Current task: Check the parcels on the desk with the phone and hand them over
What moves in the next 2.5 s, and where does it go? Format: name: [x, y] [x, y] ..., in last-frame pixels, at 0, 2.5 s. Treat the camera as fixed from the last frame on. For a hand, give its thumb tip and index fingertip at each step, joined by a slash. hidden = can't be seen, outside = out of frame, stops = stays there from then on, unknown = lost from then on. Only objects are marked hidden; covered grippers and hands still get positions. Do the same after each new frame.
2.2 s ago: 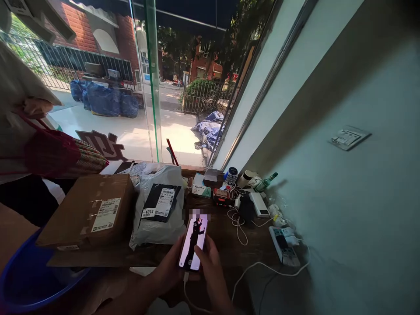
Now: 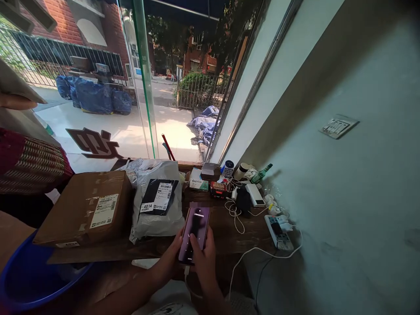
smartphone with charging cable: [194, 234] [154, 207]
left hand: [181, 233]/[188, 222] [151, 210]/[154, 205]
right hand: [193, 232]/[199, 222] [168, 203]/[159, 207]

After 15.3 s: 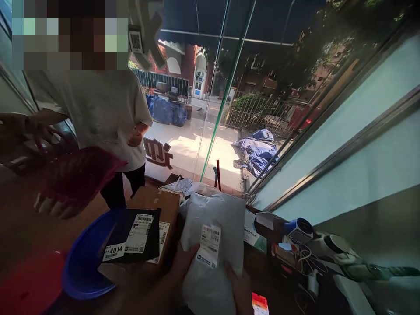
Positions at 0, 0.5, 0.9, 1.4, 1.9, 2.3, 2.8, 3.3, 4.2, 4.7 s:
large grey mailer bag: [211, 249] [128, 239] [134, 252] [245, 275] stops
smartphone with charging cable: [260, 305] [260, 305] [260, 305] outside outside outside outside outside outside outside
right hand: [225, 260]/[226, 264] [158, 225]/[161, 227] [249, 279]/[248, 292] outside/[258, 299] outside/[274, 312] outside/[295, 312] outside outside outside outside/[311, 309]

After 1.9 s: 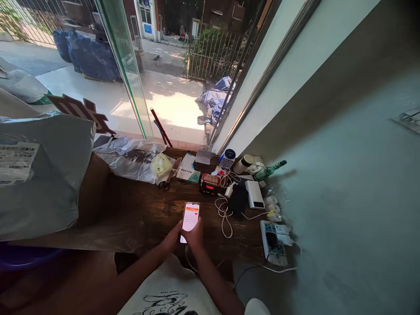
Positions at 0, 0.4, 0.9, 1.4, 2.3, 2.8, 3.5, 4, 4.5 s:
smartphone with charging cable: [190, 222] [193, 216] [190, 217] [190, 218] [191, 219] [193, 223] [194, 230] [190, 222] [191, 224]
left hand: [184, 217]/[192, 225] [186, 237]/[182, 205] [183, 223]/[180, 202] [181, 241]/[177, 203] [182, 233]/[182, 204] [182, 235]/[185, 206] unknown
right hand: [179, 227]/[192, 215] [200, 212]/[193, 209] [189, 224]/[191, 209] [195, 215]/[191, 209] [202, 207]/[195, 215] [198, 204]/[197, 203] [199, 205]/[199, 206] [195, 229]/[191, 214] [194, 240]/[191, 217]

